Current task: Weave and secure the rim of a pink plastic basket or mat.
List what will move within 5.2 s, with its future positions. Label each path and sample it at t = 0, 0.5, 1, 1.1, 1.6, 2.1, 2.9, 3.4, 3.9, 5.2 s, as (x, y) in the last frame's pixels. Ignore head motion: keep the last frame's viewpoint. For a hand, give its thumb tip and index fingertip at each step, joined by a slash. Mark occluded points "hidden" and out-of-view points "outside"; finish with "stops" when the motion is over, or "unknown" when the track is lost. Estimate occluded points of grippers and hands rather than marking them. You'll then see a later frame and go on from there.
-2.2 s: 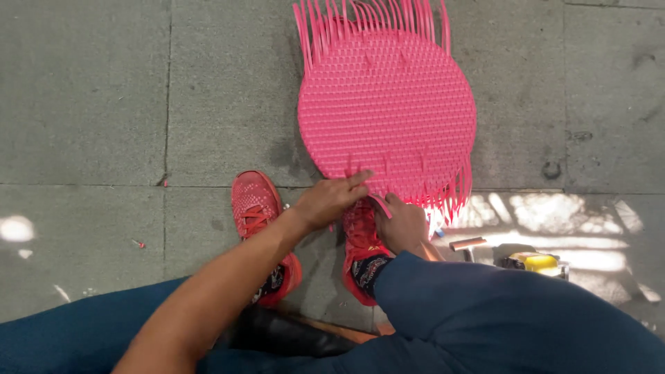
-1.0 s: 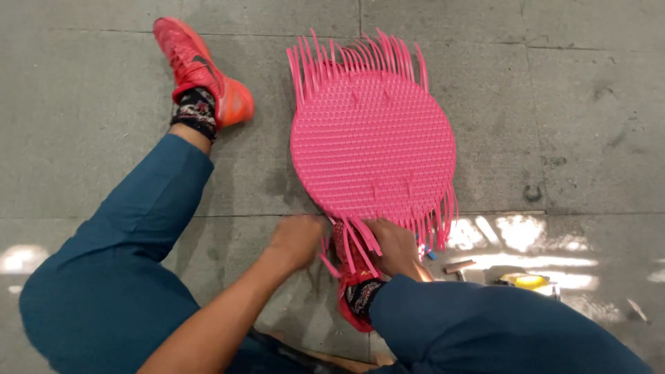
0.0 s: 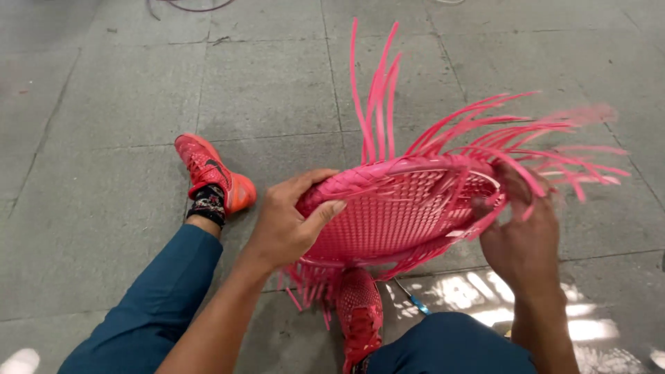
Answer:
round pink woven plastic mat with loose strands: (400, 213) (398, 214) (417, 222) (418, 222) (416, 224) (411, 224) (367, 178) (368, 176) (382, 178) (362, 187)
blue-handled weaving awl: (415, 300) (415, 300) (415, 300) (415, 300) (415, 300) (415, 300) (415, 300) hidden hidden (408, 282)
left hand: (340, 206)/(334, 175) (360, 216)/(382, 193) (394, 222)/(424, 197) (394, 221)/(424, 198) (393, 221)/(414, 201) (390, 221)/(402, 192) (372, 219)/(375, 204) (374, 217)/(377, 207) (388, 217)/(392, 196) (366, 209)/(386, 168)
right hand: (472, 201)/(493, 167) (444, 217)/(439, 196) (452, 245)/(469, 218) (448, 253)/(468, 225) (447, 263)/(463, 224) (437, 257)/(449, 219) (423, 218)/(399, 222) (403, 280)/(397, 274) (435, 251)/(434, 221) (412, 293)/(419, 278)

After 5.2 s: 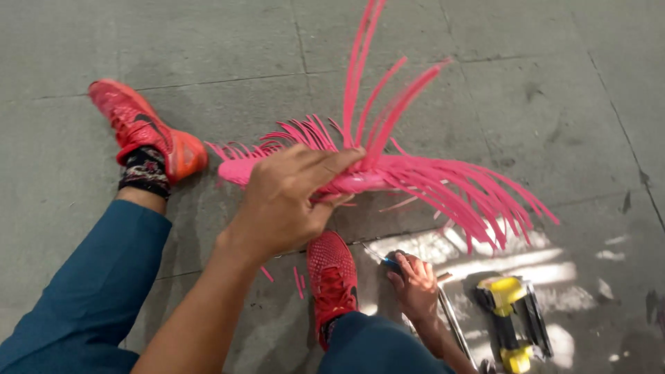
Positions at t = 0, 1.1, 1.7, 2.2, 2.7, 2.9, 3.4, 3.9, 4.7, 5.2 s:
round pink woven plastic mat with loose strands: (332, 175) (320, 169) (347, 153) (355, 148) (344, 148) (351, 163) (359, 166) (365, 176) (358, 192) (353, 188)
blue-handled weaving awl: (391, 264) (447, 174) (446, 179) (452, 160) (433, 161) (472, 145) hidden hidden (426, 289) (426, 289)
left hand: (339, 201)/(361, 150) (342, 222)/(342, 165) (363, 182)/(365, 128) (369, 170)/(364, 117) (368, 172)/(366, 120) (379, 172)/(377, 113) (382, 160)/(344, 92) (402, 201)/(374, 155) (384, 215)/(351, 191) (378, 228)/(353, 198)
right hand: (395, 272)/(401, 256) (408, 220)/(366, 186) (410, 180)/(385, 159) (406, 166)/(381, 145) (424, 160)/(397, 133) (415, 160)/(394, 143) (475, 217)/(473, 217) (408, 282)/(409, 276) (392, 213)/(412, 182) (375, 221)/(405, 206)

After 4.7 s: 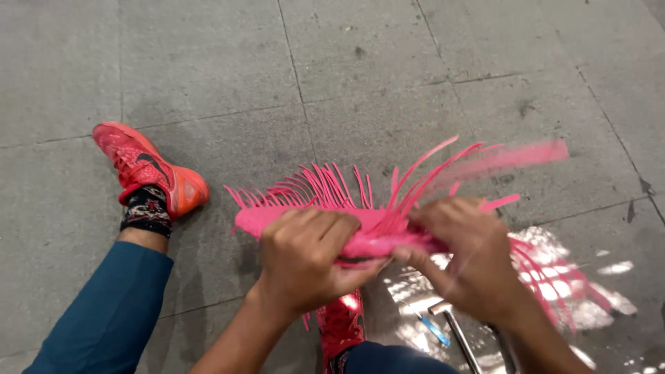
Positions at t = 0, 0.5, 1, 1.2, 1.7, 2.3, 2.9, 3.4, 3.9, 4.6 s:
round pink woven plastic mat with loose strands: (359, 234) (353, 229) (358, 232) (360, 229) (361, 233) (352, 234) (348, 233) (350, 232) (346, 235) (343, 235)
left hand: (386, 258)/(352, 234) (381, 272)/(354, 241) (373, 256)/(360, 222) (368, 251)/(370, 204) (382, 271)/(353, 217) (376, 254)/(356, 226) (372, 261)/(359, 231) (368, 257)/(361, 244) (384, 278)/(374, 230) (385, 281)/(369, 237)
right hand: (394, 255)/(413, 220) (376, 262)/(406, 245) (385, 252)/(396, 226) (379, 246)/(392, 223) (384, 234)/(409, 228) (502, 324)/(498, 279) (416, 249)/(401, 250) (412, 332)/(407, 329) (412, 239)/(415, 226) (391, 238)/(391, 235)

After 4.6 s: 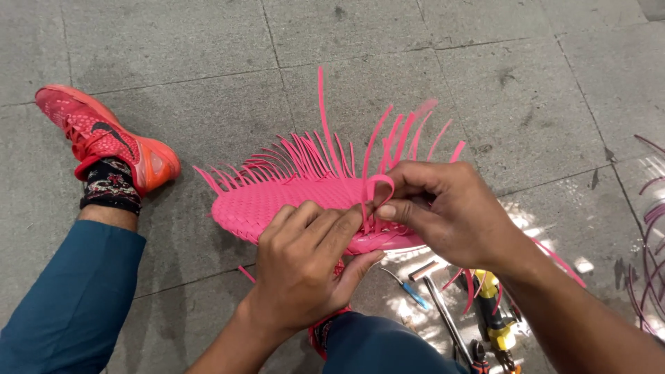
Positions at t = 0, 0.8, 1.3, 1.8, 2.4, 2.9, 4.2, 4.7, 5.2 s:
round pink woven plastic mat with loose strands: (332, 211) (340, 215) (350, 216) (347, 217) (342, 220) (345, 224) (330, 206) (334, 213) (332, 215)
left hand: (379, 257)/(361, 213) (381, 250)/(364, 210) (384, 249)/(370, 213) (387, 250)/(367, 221) (384, 256)/(366, 228) (386, 253)/(366, 222) (379, 254)/(358, 216) (372, 251)/(354, 208) (368, 245)/(347, 203)
right hand: (382, 212)/(383, 209) (381, 213)/(393, 206) (377, 230)/(380, 222) (383, 236)/(382, 223) (384, 247)/(392, 231) (386, 236)/(382, 223) (381, 248)/(381, 230) (394, 243)/(390, 209) (385, 248)/(390, 211)

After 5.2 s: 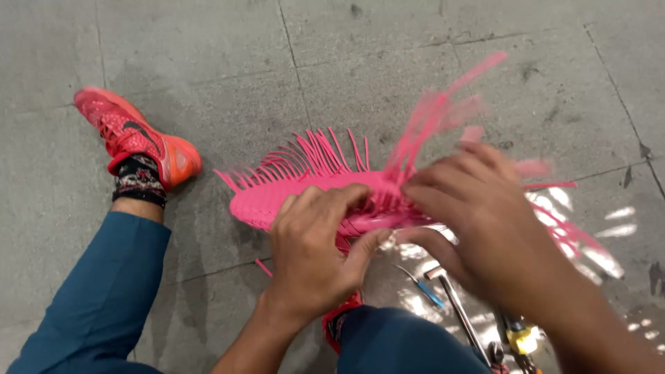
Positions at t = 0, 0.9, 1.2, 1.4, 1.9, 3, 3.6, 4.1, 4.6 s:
round pink woven plastic mat with loose strands: (348, 203) (352, 211) (357, 203) (355, 197) (359, 173) (368, 136) (364, 131) (367, 187) (363, 190)
left hand: (383, 233)/(364, 191) (385, 247)/(365, 208) (377, 241)/(382, 206) (374, 230)/(382, 199) (366, 185)/(374, 151) (371, 105)/(366, 56) (381, 92)/(375, 39) (383, 203)/(388, 172) (406, 218)/(386, 200)
right hand: (401, 235)/(406, 199) (462, 272)/(448, 247) (405, 237)/(411, 231) (401, 233)/(398, 237) (386, 182)/(382, 179) (393, 89)/(392, 89) (388, 80)/(388, 84) (405, 217)/(397, 204) (401, 210)/(414, 237)

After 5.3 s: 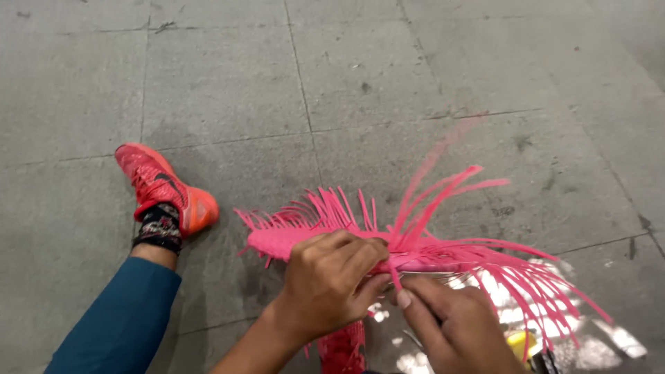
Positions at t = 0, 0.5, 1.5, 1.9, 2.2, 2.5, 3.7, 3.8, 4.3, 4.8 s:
round pink woven plastic mat with loose strands: (369, 249) (366, 246) (364, 229) (366, 193) (366, 185) (371, 175) (359, 204) (365, 203) (371, 222) (374, 274)
left hand: (388, 279)/(381, 254) (384, 282)/(375, 258) (376, 281)/(388, 263) (382, 212)/(386, 190) (379, 200)/(381, 173) (382, 183)/(373, 169) (381, 228)/(370, 215) (387, 228)/(378, 212) (383, 258)/(391, 227) (382, 321)/(377, 283)
right hand: (403, 297)/(392, 286) (403, 308)/(406, 288) (417, 320)/(402, 279) (413, 240)/(400, 198) (402, 226)/(392, 186) (402, 206)/(390, 169) (506, 346)/(515, 337) (503, 345)/(513, 337) (409, 251)/(424, 238) (410, 323)/(413, 315)

